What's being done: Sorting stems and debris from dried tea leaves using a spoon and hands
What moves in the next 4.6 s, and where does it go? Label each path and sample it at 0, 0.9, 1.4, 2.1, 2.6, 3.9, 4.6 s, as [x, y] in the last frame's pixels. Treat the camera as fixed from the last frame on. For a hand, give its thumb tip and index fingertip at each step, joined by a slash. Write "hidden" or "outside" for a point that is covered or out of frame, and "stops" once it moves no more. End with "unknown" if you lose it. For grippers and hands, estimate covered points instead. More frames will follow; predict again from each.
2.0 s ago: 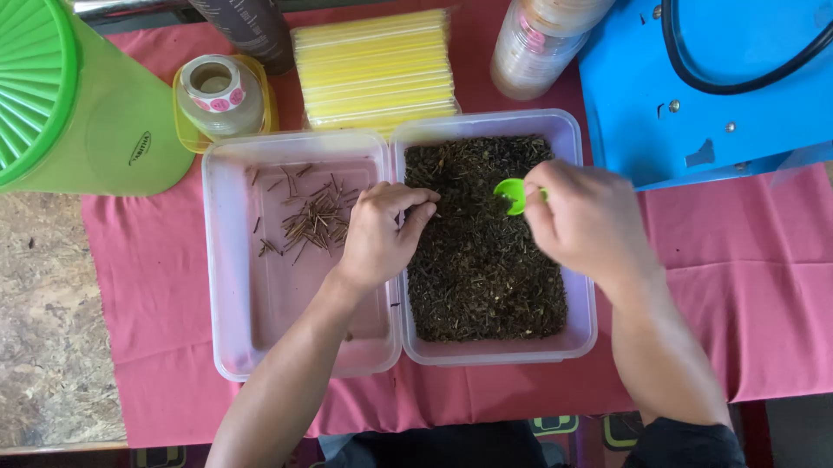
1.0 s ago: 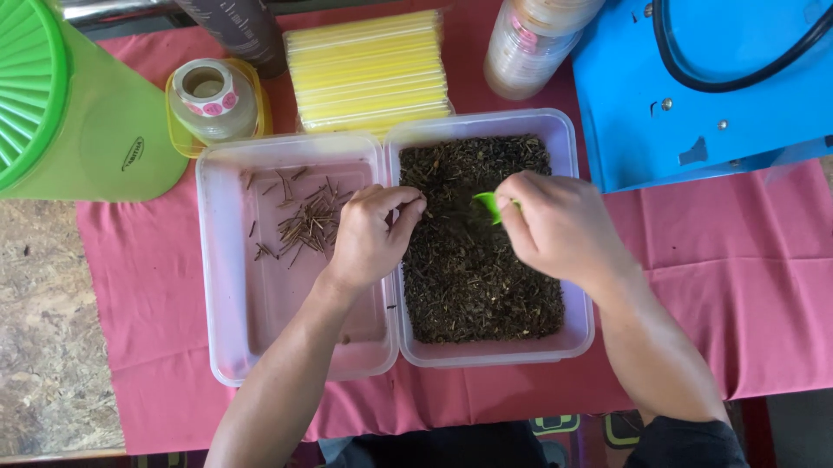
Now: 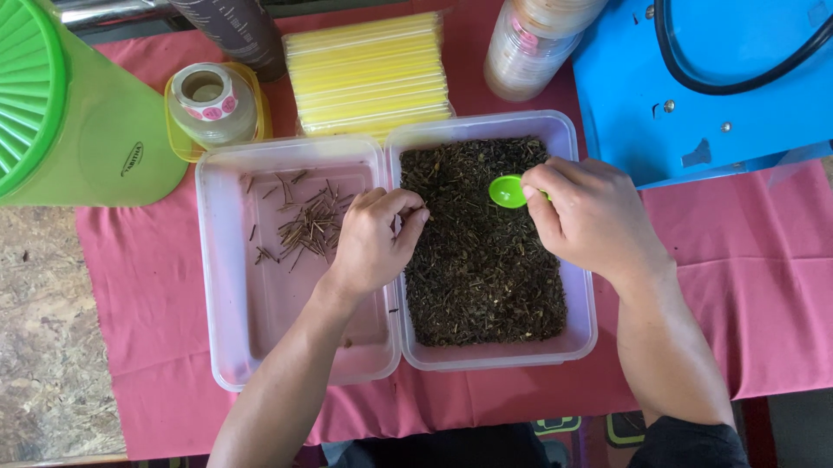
green plastic spoon: [513, 191] [499, 202] [494, 210] [482, 212] [470, 214] [484, 164] [524, 141]
left hand: [423, 212]/[422, 210] [422, 212]/[425, 209] [422, 211]/[425, 209] [423, 213]/[427, 213] [430, 221]/[430, 221] [420, 203]/[421, 212] [409, 195]/[415, 205]
right hand: [529, 181]/[538, 200] [526, 180]/[522, 196] [514, 186]/[514, 204] [519, 180]/[506, 194] [503, 187]/[491, 199] [498, 183]/[499, 191] [524, 165]/[528, 165]

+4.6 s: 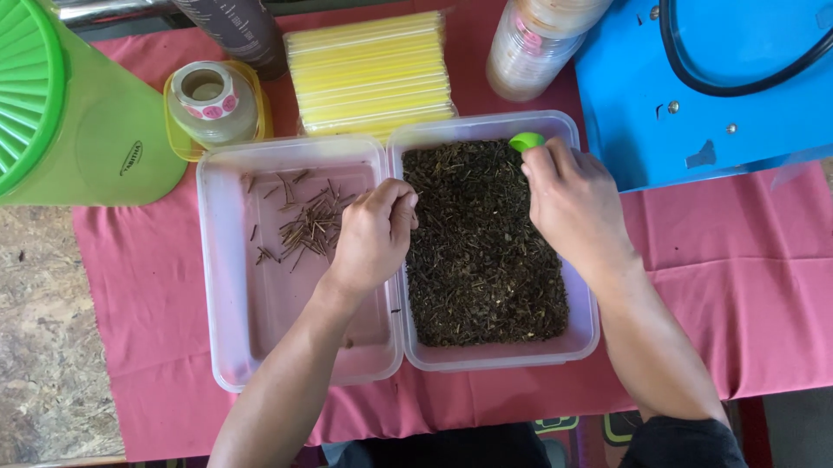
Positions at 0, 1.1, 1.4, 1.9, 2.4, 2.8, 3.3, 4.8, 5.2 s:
green plastic spoon: [527, 142] [533, 170] [543, 160] [544, 211] [517, 193] [511, 154] [507, 204] [501, 201] [458, 205]
right hand: [527, 166]/[531, 166] [554, 188]/[557, 191] [555, 181]/[558, 184] [527, 208]/[524, 215] [547, 209]/[536, 205] [521, 180]/[525, 179] [512, 198]/[510, 211] [536, 205]/[528, 208] [488, 223]/[477, 221]

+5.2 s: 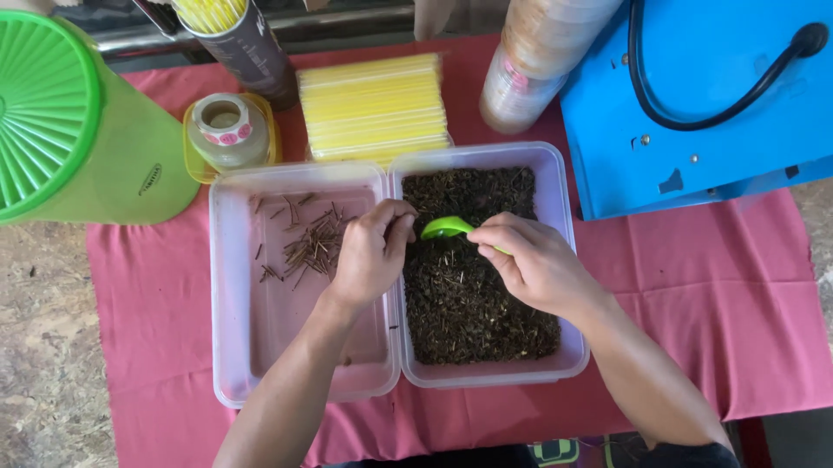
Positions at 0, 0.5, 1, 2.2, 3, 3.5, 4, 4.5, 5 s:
green plastic spoon: [454, 225] [483, 258] [478, 253] [522, 227] [500, 215] [475, 222] [463, 230] [495, 209] [470, 235]
left hand: [410, 218]/[417, 219] [402, 218]/[415, 214] [404, 222]/[417, 217] [409, 227]/[415, 218] [419, 222]/[424, 221] [355, 226]/[358, 225] [295, 232]/[299, 223] [415, 235]/[413, 229] [421, 213]/[420, 215]
right hand: [482, 242]/[471, 240] [513, 265]/[503, 269] [509, 262]/[500, 266] [541, 226]/[536, 218] [522, 217]/[515, 218] [510, 220]/[497, 220] [502, 222]/[491, 221] [514, 209]/[514, 208] [489, 238]/[486, 237]

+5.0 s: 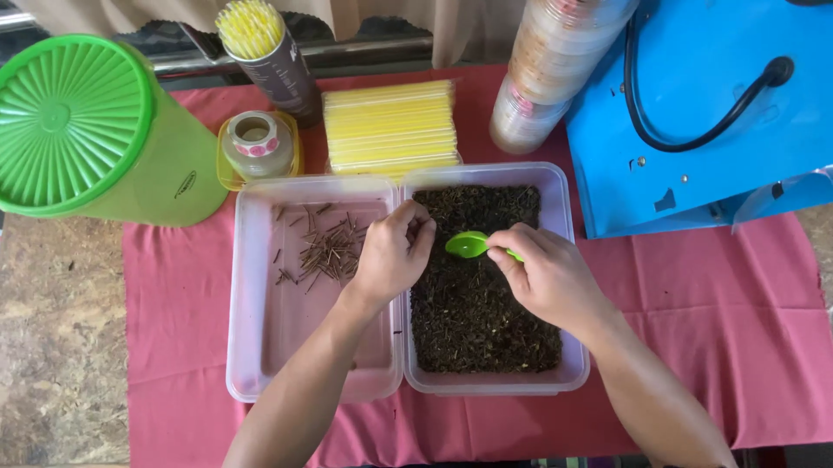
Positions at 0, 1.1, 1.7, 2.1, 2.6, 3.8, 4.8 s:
green plastic spoon: [474, 244] [491, 239] [500, 245] [506, 254] [536, 233] [489, 230] [490, 247]
left hand: [429, 223]/[428, 225] [438, 243]/[446, 240] [447, 247]/[446, 244] [442, 247]/[446, 243] [440, 245]/[445, 240] [428, 230]/[440, 229] [451, 264]/[453, 251]
right hand: [491, 247]/[488, 247] [517, 225]/[511, 237] [517, 238]/[518, 246] [512, 244]/[519, 253] [551, 228]/[555, 232] [508, 239]/[504, 237] [514, 234]/[512, 243]

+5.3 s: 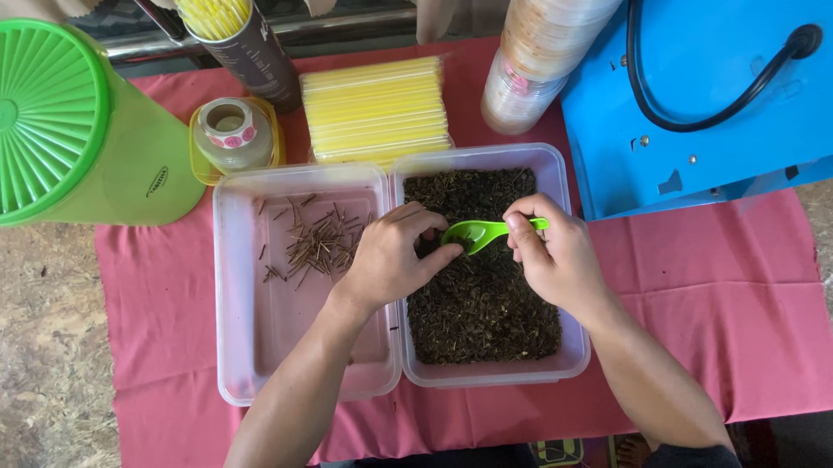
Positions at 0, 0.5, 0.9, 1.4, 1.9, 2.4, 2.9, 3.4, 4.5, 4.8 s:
green plastic spoon: [483, 233] [476, 228] [484, 225] [490, 218] [459, 250] [471, 244] [495, 217] [480, 227] [467, 230] [465, 223]
left hand: [458, 247]/[445, 229] [451, 247]/[445, 221] [436, 226]/[444, 223] [427, 217]/[431, 203] [417, 213]/[419, 211] [415, 210]/[416, 209] [414, 210]/[414, 207] [411, 209]/[412, 207] [336, 225]/[329, 226] [342, 226]/[337, 230]
right hand: [514, 214]/[508, 225] [512, 211]/[504, 219] [516, 213]/[512, 218] [508, 238]/[502, 235] [487, 270]/[474, 270] [499, 249]/[489, 248] [507, 225]/[512, 218] [493, 224]/[496, 218] [484, 223]/[481, 223] [484, 226]/[482, 225]

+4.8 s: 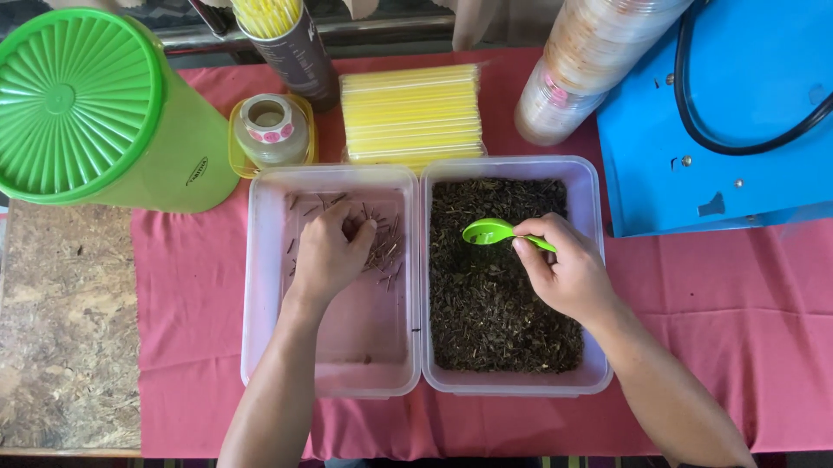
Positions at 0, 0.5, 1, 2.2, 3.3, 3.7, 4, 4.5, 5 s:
green plastic spoon: [496, 231] [496, 231] [498, 199] [492, 210] [486, 234] [492, 230] [494, 227] [492, 225] [488, 221]
left hand: [370, 225]/[364, 229] [400, 234]/[402, 223] [443, 220]/[444, 220] [432, 228]/[434, 212] [434, 224]/[440, 219] [443, 235]/[448, 227] [444, 244]/[453, 220] [447, 238]/[448, 226] [448, 234]/[442, 230]
right hand: [514, 236]/[513, 235] [515, 234]/[511, 234] [522, 228]/[509, 213] [508, 232]/[502, 226] [510, 230]/[494, 227] [520, 220]/[505, 221] [523, 217]/[510, 217] [522, 220]/[507, 219] [521, 225]/[503, 222]

